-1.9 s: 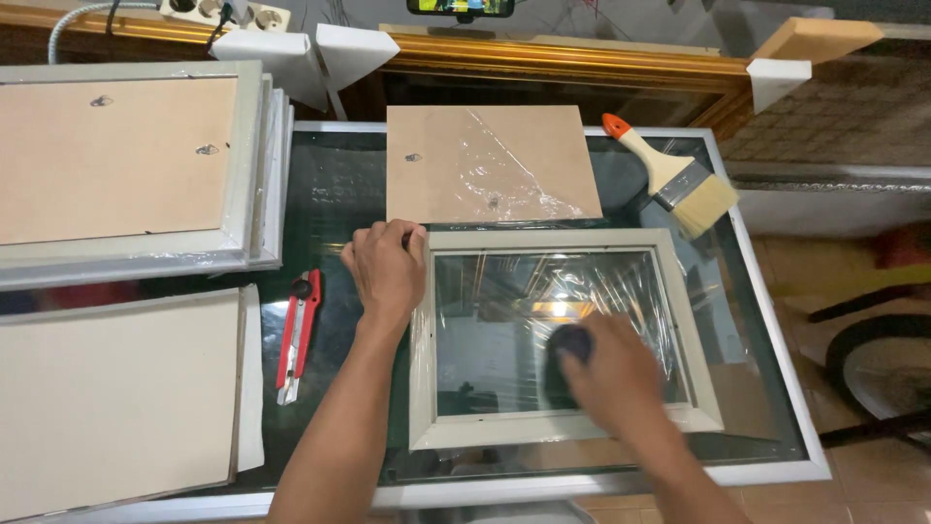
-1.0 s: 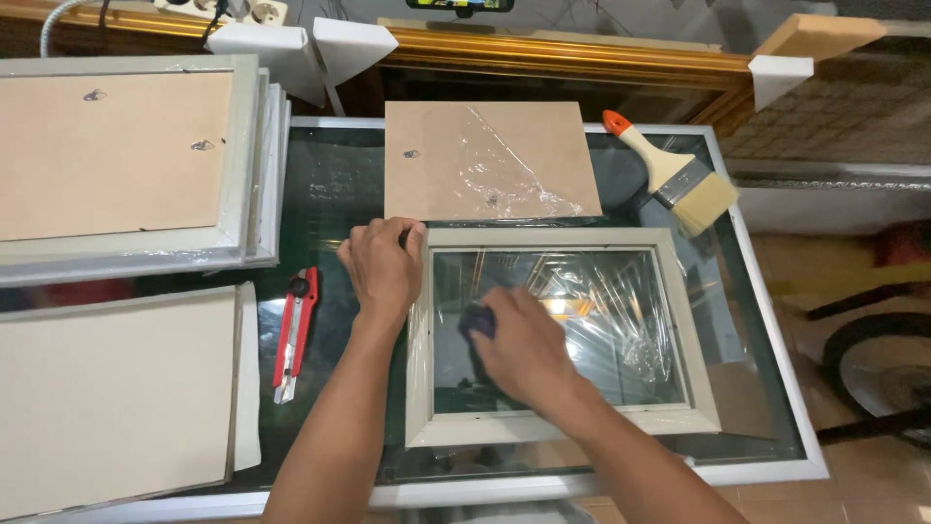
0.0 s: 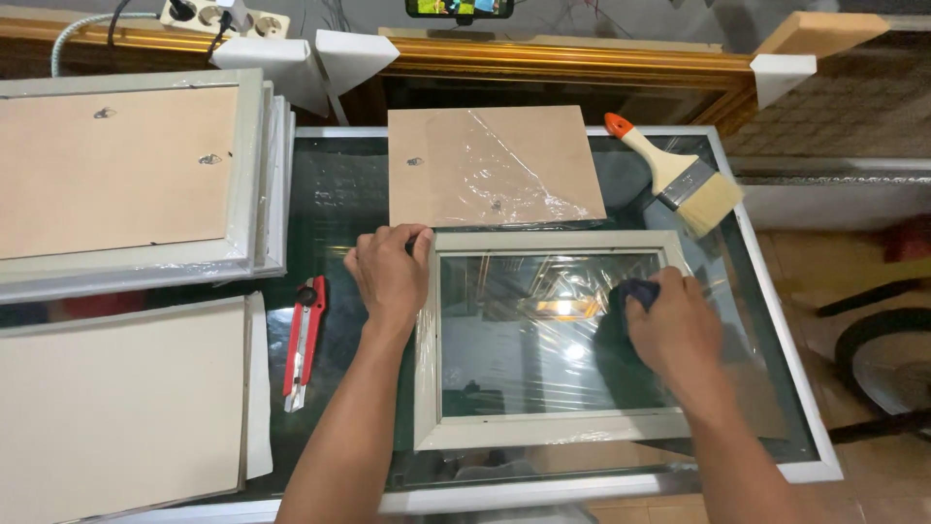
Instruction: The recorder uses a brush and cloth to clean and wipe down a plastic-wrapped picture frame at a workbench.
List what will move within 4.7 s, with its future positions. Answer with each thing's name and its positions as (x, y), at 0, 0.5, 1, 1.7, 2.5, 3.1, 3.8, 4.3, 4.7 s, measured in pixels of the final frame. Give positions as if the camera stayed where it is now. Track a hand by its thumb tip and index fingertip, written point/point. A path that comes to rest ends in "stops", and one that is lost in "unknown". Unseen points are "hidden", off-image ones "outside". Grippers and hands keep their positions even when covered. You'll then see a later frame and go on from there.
dark navy cloth: (636, 297) (544, 294) (471, 287) (490, 288) (462, 304) (645, 274) (490, 330) (647, 312) (455, 357)
left hand: (428, 234)/(425, 235) (430, 233)/(425, 235) (430, 233)/(427, 235) (430, 235)/(424, 237) (427, 236)/(425, 239) (427, 238)/(421, 235) (434, 273)/(422, 234) (422, 282)/(411, 242) (422, 281)/(410, 243)
right hand: (632, 303)/(655, 288) (540, 309)/(551, 286) (472, 300)/(486, 270) (489, 304)/(492, 275) (467, 318)/(461, 293) (638, 278)/(649, 265) (490, 352)/(501, 322) (639, 325)/(662, 306) (465, 377)/(470, 343)

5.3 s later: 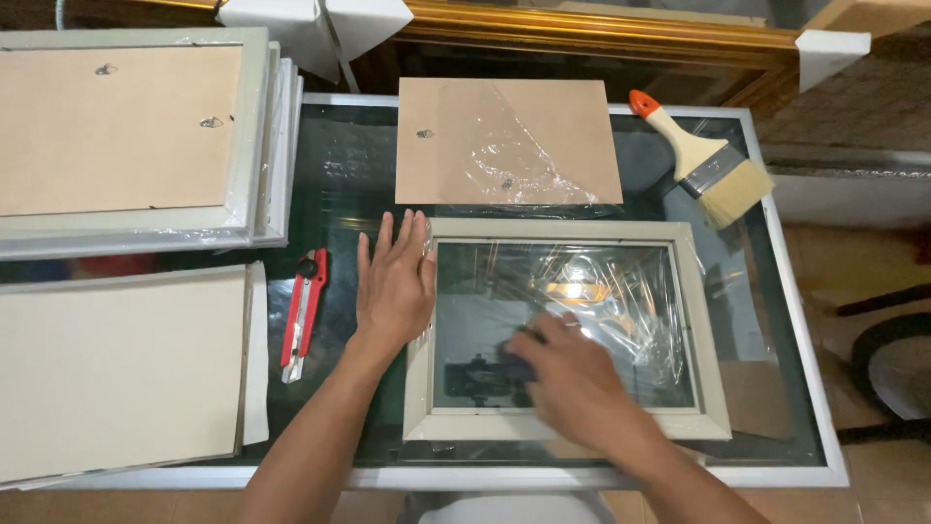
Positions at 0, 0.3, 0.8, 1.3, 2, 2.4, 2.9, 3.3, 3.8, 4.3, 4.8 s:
dark navy cloth: (519, 358) (559, 369) (497, 364) (664, 348) (657, 340) (461, 325) (572, 310) (567, 300) (442, 292) (629, 270) (445, 253)
right hand: (540, 381)/(513, 354) (579, 389)/(547, 366) (533, 376)/(488, 356) (674, 366)/(661, 339) (662, 357)/(655, 336) (468, 343)/(464, 315) (575, 333)/(580, 301) (571, 318)/(578, 294) (448, 308)/(452, 279) (626, 284)/(641, 268) (458, 264)/(447, 240)

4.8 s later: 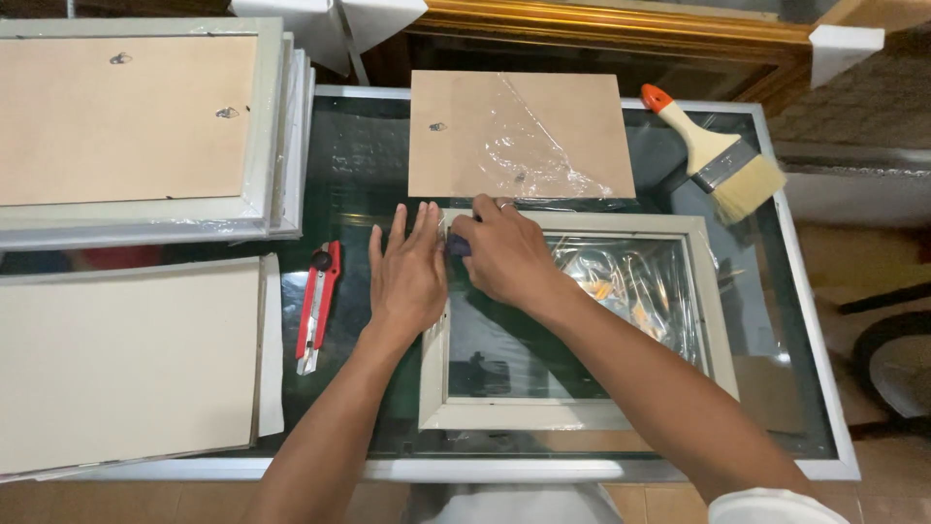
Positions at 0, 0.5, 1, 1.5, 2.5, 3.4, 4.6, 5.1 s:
dark navy cloth: (458, 245) (465, 285) (540, 247) (679, 253) (458, 348) (530, 318) hidden (607, 252)
right hand: (472, 256)/(461, 231) (476, 300)/(472, 274) (550, 258)/(549, 241) (684, 250)/(682, 239) (473, 372)/(462, 368) (534, 335)/(522, 300) (469, 286)/(485, 255) (606, 263)/(625, 248)

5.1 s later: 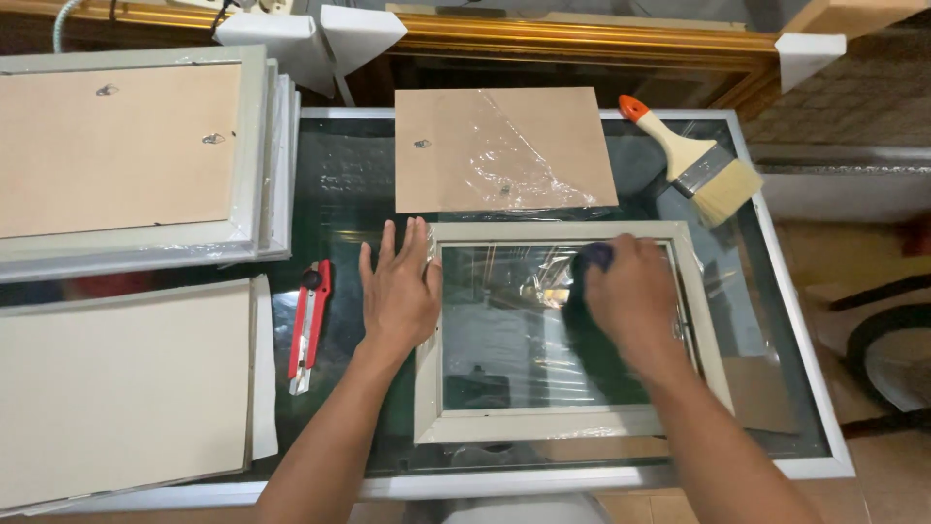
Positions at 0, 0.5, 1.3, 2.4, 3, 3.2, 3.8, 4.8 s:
dark navy cloth: (595, 259) (458, 327) (586, 259) (475, 342) (470, 313) (569, 363) (582, 307) (652, 283)
right hand: (594, 270)/(613, 255) (468, 344)/(457, 315) (594, 267)/(588, 250) (466, 372)/(462, 327) (469, 337)/(474, 301) (580, 386)/(568, 342) (579, 332)/(579, 293) (660, 300)/(650, 271)

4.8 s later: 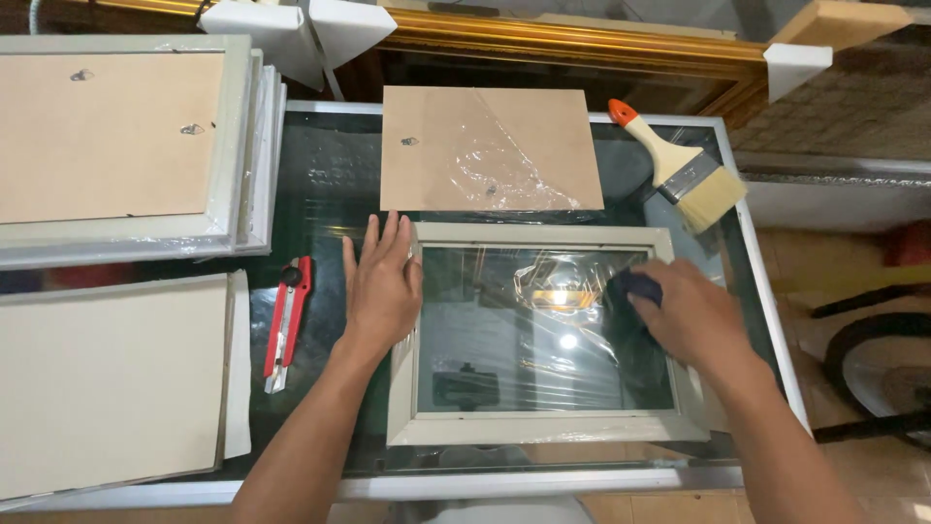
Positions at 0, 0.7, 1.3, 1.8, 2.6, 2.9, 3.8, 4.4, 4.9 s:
dark navy cloth: (636, 288) (457, 345) (435, 288) (492, 271) (633, 264) (627, 263) (579, 357) (639, 314) (541, 279)
right hand: (643, 305)/(634, 276) (465, 371)/(449, 329) (440, 302)/(449, 276) (492, 284)/(506, 263) (624, 271)/(643, 258) (621, 271)/(640, 258) (581, 373)/(587, 343) (633, 324)/(651, 304) (544, 295)/(554, 270)

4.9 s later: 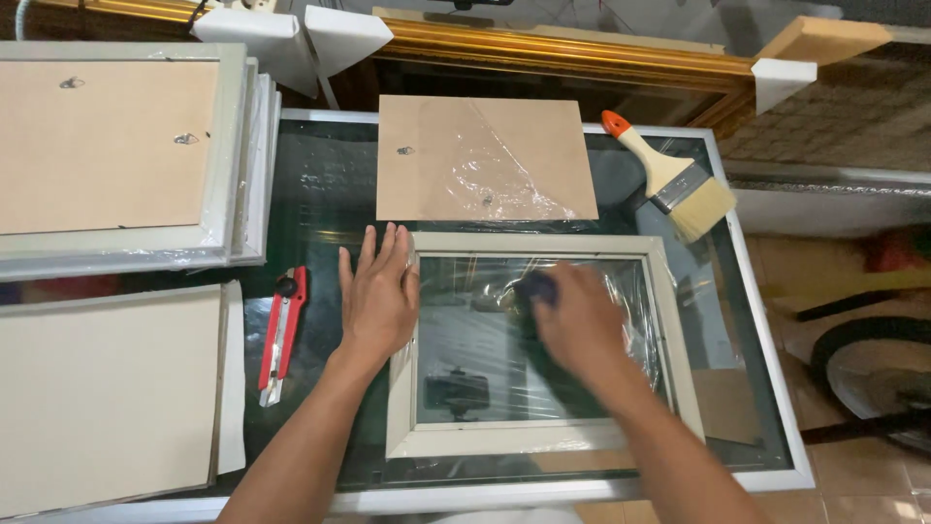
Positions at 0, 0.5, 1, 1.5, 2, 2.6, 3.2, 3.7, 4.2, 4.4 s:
dark navy cloth: (537, 290) (433, 266) (481, 375) (531, 356) (422, 264) (536, 263) (593, 321) (646, 375) (555, 413) (482, 406)
left hand: (411, 269)/(402, 229) (411, 265)/(404, 228) (409, 259)/(389, 218) (514, 368)/(527, 308) (424, 277)/(419, 242) (544, 287)/(532, 264) (635, 275)/(629, 257) (634, 393)/(637, 365) (533, 404)/(566, 406) (452, 409)/(484, 404)
right hand: (540, 306)/(550, 281) (444, 280)/(440, 255) (481, 386)/(472, 340) (555, 320)/(523, 289) (634, 265)/(648, 241) (645, 266)/(649, 235) (663, 249)/(656, 233) (646, 260)/(649, 234) (656, 259)/(648, 239) (655, 260)/(648, 240)

